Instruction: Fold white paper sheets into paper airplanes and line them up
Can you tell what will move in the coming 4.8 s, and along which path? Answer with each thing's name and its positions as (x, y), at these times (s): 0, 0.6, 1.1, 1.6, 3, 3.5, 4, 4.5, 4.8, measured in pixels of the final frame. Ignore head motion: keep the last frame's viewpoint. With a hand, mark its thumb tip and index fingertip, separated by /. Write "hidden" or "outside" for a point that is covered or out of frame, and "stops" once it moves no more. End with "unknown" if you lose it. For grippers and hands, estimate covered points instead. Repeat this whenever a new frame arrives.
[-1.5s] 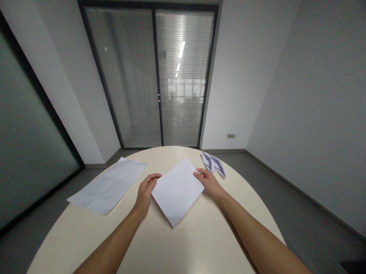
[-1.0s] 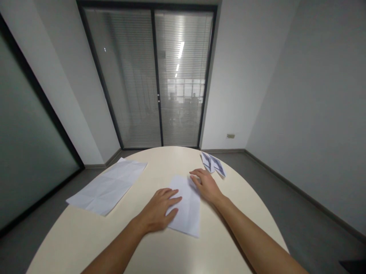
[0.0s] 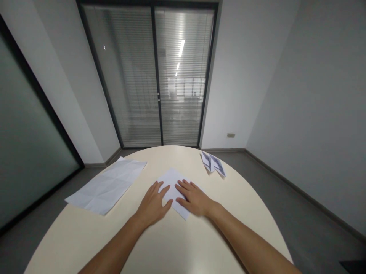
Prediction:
folded white paper sheet: (174, 192) (171, 187) (170, 186) (170, 183) (170, 182) (171, 182) (174, 189) (172, 186) (171, 186)
left hand: (170, 200)/(170, 186) (163, 193)/(160, 184) (163, 192)/(162, 185) (162, 192)/(166, 190) (166, 195)/(171, 192) (168, 195)/(173, 192) (175, 207)/(182, 201) (173, 209)/(181, 198) (174, 210)/(180, 198)
right hand: (177, 200)/(175, 185) (177, 209)/(174, 187) (180, 212)/(174, 192) unknown

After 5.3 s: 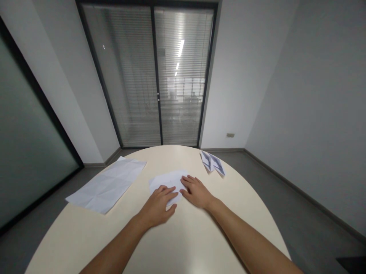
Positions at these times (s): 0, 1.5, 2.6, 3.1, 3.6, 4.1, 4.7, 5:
left hand: (175, 205)/(180, 194) (177, 216)/(178, 196) (168, 190)/(168, 194) (165, 191)/(167, 190) (168, 193)/(172, 190) (174, 200)/(173, 187) stops
right hand: (181, 191)/(179, 180) (185, 188)/(180, 189) (184, 191)/(180, 189) (185, 192)/(179, 190) (179, 203)/(177, 201) (178, 203)/(176, 186) (179, 199)/(176, 185) (181, 196)/(176, 186)

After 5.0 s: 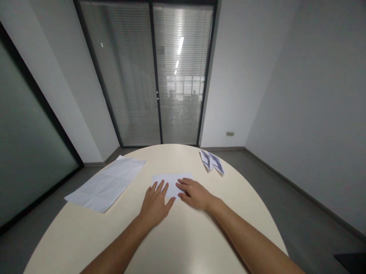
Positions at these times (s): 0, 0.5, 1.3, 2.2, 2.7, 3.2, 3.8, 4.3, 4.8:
folded white paper sheet: (173, 186) (172, 187) (174, 187) (175, 197) (178, 195) (174, 190) (175, 189) stops
left hand: (173, 198)/(169, 185) (172, 200)/(171, 186) (173, 198)/(174, 192) (170, 197)/(171, 188) (178, 204)/(180, 194) (173, 201)/(171, 191) (169, 196)/(172, 193) (164, 191)/(169, 184) (165, 196)/(176, 193)
right hand: (180, 195)/(175, 185) (177, 199)/(172, 187) (178, 196)/(177, 182) (175, 202)/(175, 184) (181, 190)/(185, 179) (180, 200)/(180, 192) (182, 191)/(179, 188) (186, 186)/(181, 181) (188, 183)/(183, 178)

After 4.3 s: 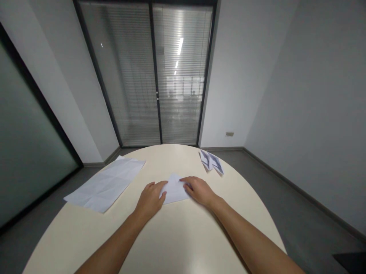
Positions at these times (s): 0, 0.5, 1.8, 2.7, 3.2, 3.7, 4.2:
left hand: (164, 191)/(168, 183) (165, 195)/(175, 192) (165, 192)/(168, 189) (174, 197)/(175, 187) (175, 197)/(175, 188) (176, 197)/(175, 189) (178, 206)/(177, 194)
right hand: (185, 185)/(180, 181) (187, 182)/(182, 178) (179, 191)/(183, 178) (179, 197)/(177, 186) (182, 196)/(177, 194) (188, 186)/(180, 182) (188, 191)/(183, 191)

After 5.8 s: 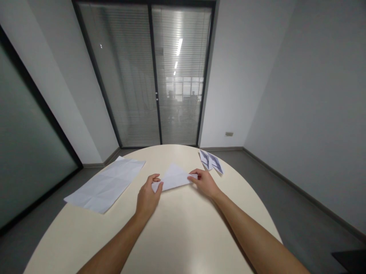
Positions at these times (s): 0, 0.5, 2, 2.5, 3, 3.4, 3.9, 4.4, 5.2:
folded white paper sheet: (174, 178) (175, 187) (174, 187) (175, 183) (175, 183) (175, 182) (176, 183) (175, 183) (176, 180)
left hand: (160, 182)/(158, 175) (160, 185)/(158, 177) (157, 189)/(161, 191) (172, 193)/(166, 189) (171, 196)/(168, 188) (171, 195)/(168, 188) (170, 195)/(168, 187) (168, 194)/(167, 188) (163, 187)/(163, 189)
right hand: (188, 177)/(189, 176) (189, 178)/(189, 177) (188, 185)/(189, 187) (180, 189)/(187, 176) (180, 192)/(185, 177) (180, 191)/(185, 177) (184, 191)/(187, 184) (189, 187)/(192, 188) (191, 183)/(190, 185)

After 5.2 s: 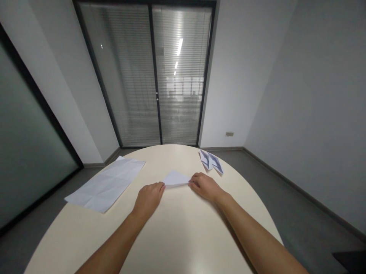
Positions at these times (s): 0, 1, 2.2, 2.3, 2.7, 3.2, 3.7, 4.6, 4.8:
folded white paper sheet: (176, 180) (175, 181) (172, 185) (173, 186) (172, 186) (173, 188) (175, 191) stops
left hand: (163, 187)/(163, 189) (163, 192)/(170, 189) (175, 198)/(175, 188) (173, 196)/(171, 185) (165, 190)/(161, 182) (169, 192)/(166, 183) (176, 204)/(173, 187) (178, 208)/(175, 197) (176, 204)/(175, 196)
right hand: (191, 183)/(191, 185) (182, 189)/(178, 182) (183, 194)/(185, 196) (184, 195)/(183, 191) (183, 197)/(177, 190) (180, 204)/(177, 186) (180, 211)/(177, 182) (185, 201)/(180, 194) (183, 196)/(178, 192)

